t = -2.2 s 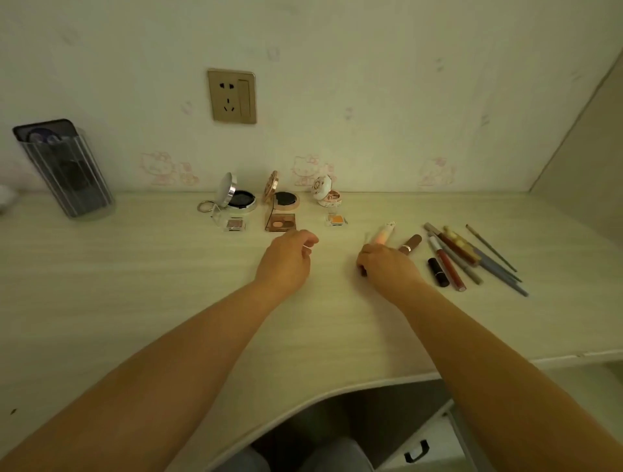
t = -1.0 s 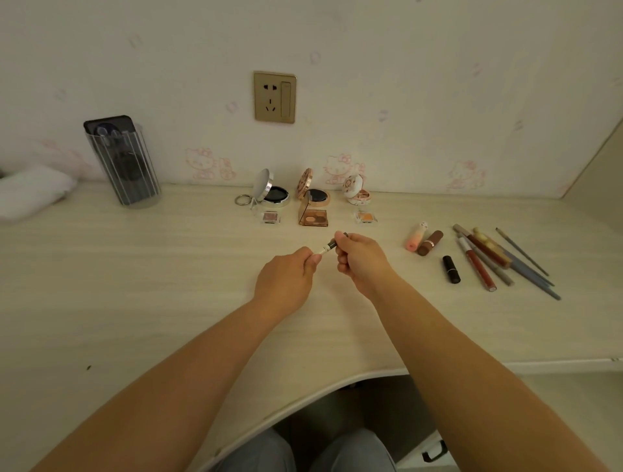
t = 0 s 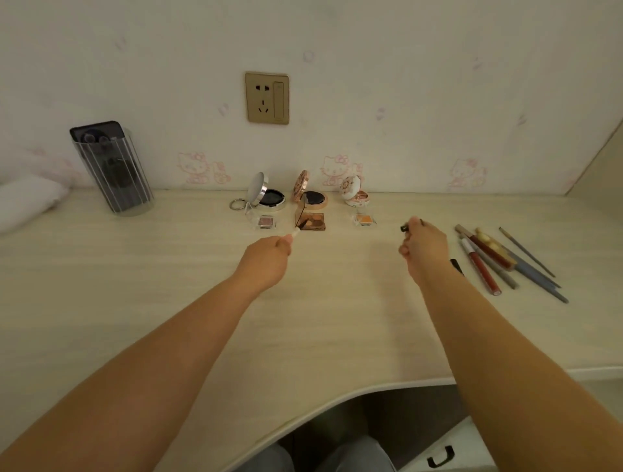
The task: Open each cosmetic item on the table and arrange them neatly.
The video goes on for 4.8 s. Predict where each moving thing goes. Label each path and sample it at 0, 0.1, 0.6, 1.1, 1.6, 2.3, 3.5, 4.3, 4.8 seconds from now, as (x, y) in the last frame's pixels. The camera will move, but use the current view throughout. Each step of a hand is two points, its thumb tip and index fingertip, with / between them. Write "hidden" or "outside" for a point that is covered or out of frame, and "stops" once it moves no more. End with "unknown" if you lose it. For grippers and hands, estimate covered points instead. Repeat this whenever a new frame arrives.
white eyeliner pen: (291, 236) (317, 221) (349, 207) (349, 205) (342, 214) (250, 263) (258, 263) stops
small dark eyeliner cap: (406, 228) (395, 230) (388, 206) (383, 207) stops
gray eyebrow pencil: (494, 267) (494, 267) (494, 267) (494, 267) (494, 267) (494, 267) (494, 267) (486, 258) (461, 228)
left hand: (283, 232)/(288, 254) (309, 220)/(317, 240) (346, 212)/(360, 218) (351, 206)/(358, 212) (347, 216)/(348, 221) (256, 256)/(248, 258) (340, 235)/(337, 234) (477, 262)/(474, 266) (455, 231)/(453, 234)
right hand: (409, 221)/(402, 227) (400, 223)/(391, 230) (389, 199)/(384, 205) (381, 205)/(383, 208) (386, 207)/(392, 202) (300, 255)/(299, 252) (371, 255)/(365, 248) (510, 272)/(523, 272) (485, 254)/(486, 260)

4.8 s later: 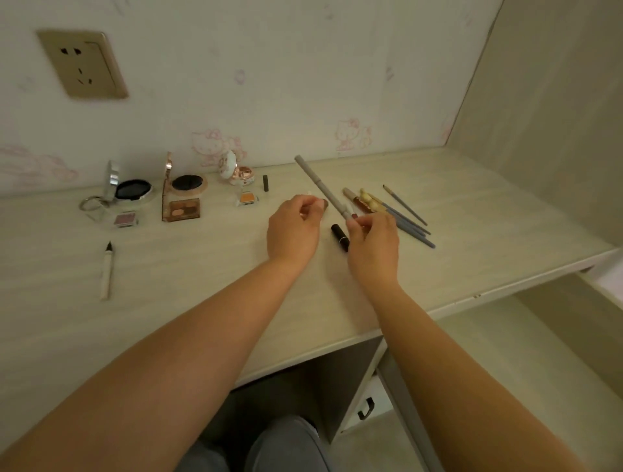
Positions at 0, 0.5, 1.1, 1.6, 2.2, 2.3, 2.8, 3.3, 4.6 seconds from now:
gray eyebrow pencil: (328, 193) (213, 261) (160, 281) (218, 245) (234, 205) (236, 206) (234, 210) (181, 267) hidden
gray pencil cap: (304, 165) (204, 218) (217, 227) (258, 204) (275, 187) (273, 187) stops
left hand: (319, 196)/(322, 200) (211, 240)/(228, 256) (161, 254)/(171, 270) (220, 223)/(222, 243) (235, 190)/(238, 204) (236, 190)/(239, 203) (235, 194)/(237, 205) (188, 249)/(176, 272) (192, 226)/(181, 229)
right hand: (352, 215)/(355, 221) (231, 216)/(221, 226) (226, 208)/(215, 225) (264, 192)/(259, 203) (275, 185)/(278, 186) (275, 184)/(278, 185) (269, 188)/(282, 181) (224, 228)/(227, 216) (237, 245)/(230, 239)

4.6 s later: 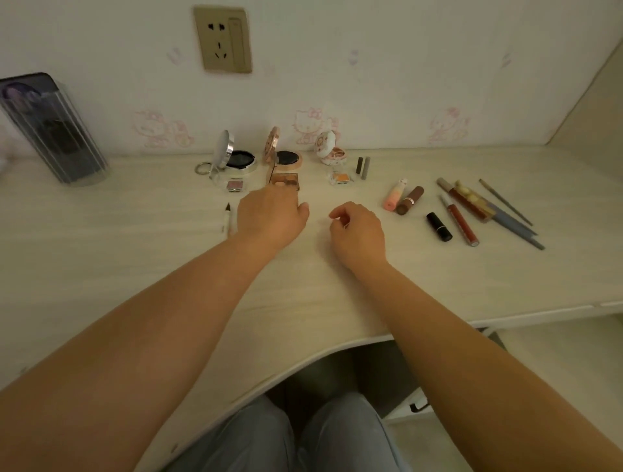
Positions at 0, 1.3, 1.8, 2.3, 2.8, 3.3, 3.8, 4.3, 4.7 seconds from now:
pink lip gloss with decorated white top: (395, 196) (350, 204) (315, 236) (322, 236) (324, 232) (321, 232) (308, 221) (296, 210) (298, 211)
left hand: (306, 197)/(292, 198) (337, 220)/(337, 206) (323, 253)/(300, 252) (326, 256)/(306, 239) (321, 249)/(299, 242) (324, 249)/(304, 246) (316, 230)/(306, 249) (306, 217)/(292, 231) (306, 218)/(285, 224)
right hand: (342, 219)/(334, 213) (360, 194)/(347, 209) (317, 216)/(321, 241) (327, 218)/(312, 229) (334, 214)/(316, 224) (328, 215)/(313, 230) (316, 195)/(309, 226) (329, 211)/(326, 207) (327, 211)/(328, 204)

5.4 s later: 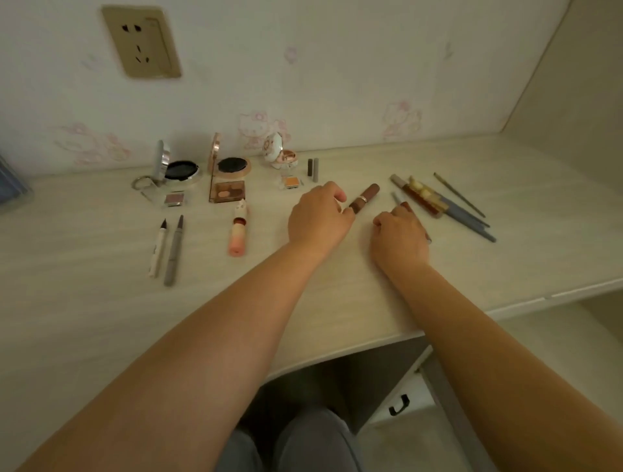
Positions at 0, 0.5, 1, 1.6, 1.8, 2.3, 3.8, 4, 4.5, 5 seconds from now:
brown and rose-gold lipstick: (356, 205) (353, 203) (323, 237) (309, 222) (303, 214) (298, 196) (281, 207) stops
brown lipstick cap: (370, 193) (371, 192) (333, 213) (365, 203) (342, 196) (337, 168) (331, 165) stops
black lipstick: (408, 227) (408, 227) (408, 227) (408, 227) (408, 227) (408, 227) (408, 227) (408, 227) (400, 224) (340, 220)
black lipstick cap: (396, 216) (396, 216) (396, 216) (396, 216) (396, 216) (396, 216) (396, 216) (396, 216) (390, 217) (323, 204)
left hand: (348, 205)/(343, 197) (363, 202)/(355, 196) (334, 240)/(328, 235) (323, 234)/(313, 229) (315, 222)/(305, 217) (304, 200)/(293, 194) (297, 220)/(268, 206) (297, 229)/(272, 205) (342, 235)/(340, 211) (328, 216)/(322, 209)
right hand: (383, 220)/(379, 219) (385, 211)/(380, 213) (327, 208)/(323, 226) (360, 197)/(344, 205) (336, 196)/(330, 196) (337, 170)/(343, 173) (336, 221)/(334, 211) (357, 221)/(355, 206) (411, 224)/(419, 221) (335, 218)/(334, 214)

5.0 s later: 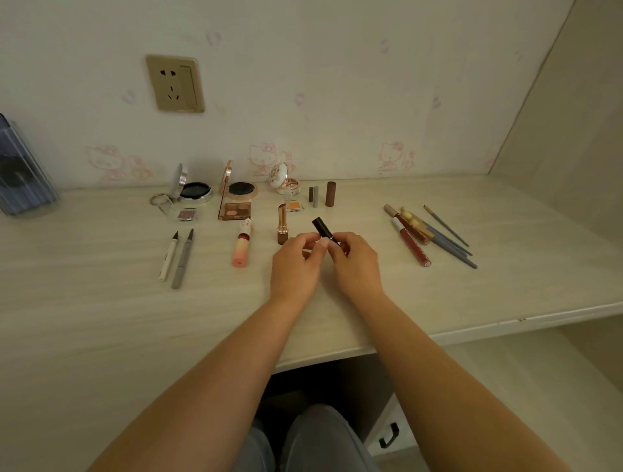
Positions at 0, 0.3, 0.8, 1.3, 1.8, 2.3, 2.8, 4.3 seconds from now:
black lipstick: (336, 242) (328, 246) (325, 248) (349, 229) (389, 210) (389, 210) (381, 214) hidden
black lipstick cap: (321, 227) (307, 235) (307, 238) (309, 233) (353, 205) (356, 197) stops
left hand: (323, 235)/(319, 229) (310, 230)/(310, 226) (310, 233)/(310, 228) (313, 227)/(311, 224) (359, 202)/(355, 200) (358, 198)/(351, 191) (349, 234)/(346, 221) (329, 256)/(329, 255)
right hand: (330, 238)/(330, 235) (321, 244)/(317, 238) (319, 246)/(317, 242) (350, 233)/(349, 226) (387, 215)/(385, 215) (385, 214)/(384, 215) (377, 215)/(378, 216) (366, 238)/(367, 229)

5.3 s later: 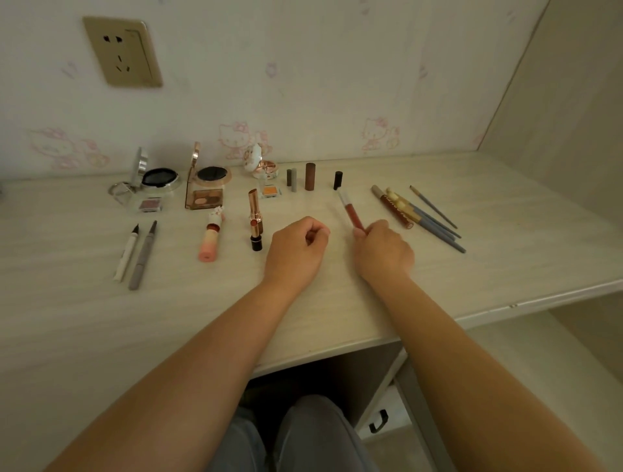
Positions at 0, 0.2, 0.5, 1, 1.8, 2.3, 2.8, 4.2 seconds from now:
red lip gloss tube with silver cap: (354, 216) (327, 209) (308, 222) (309, 234) (318, 252) (327, 243) (326, 240) (336, 244)
left hand: (324, 227)/(330, 230) (308, 214)/(312, 208) (286, 207)/(308, 199) (308, 236)/(309, 218) (316, 238)/(311, 247) (314, 238)/(306, 235) (307, 240)/(302, 237) (327, 260)/(321, 260)
right hand: (357, 224)/(371, 232) (328, 221)/(320, 229) (316, 234)/(304, 244) (367, 207)/(348, 219) (349, 223)/(340, 231) (367, 224)/(352, 232) (371, 224)/(356, 230) (371, 205)/(353, 212)

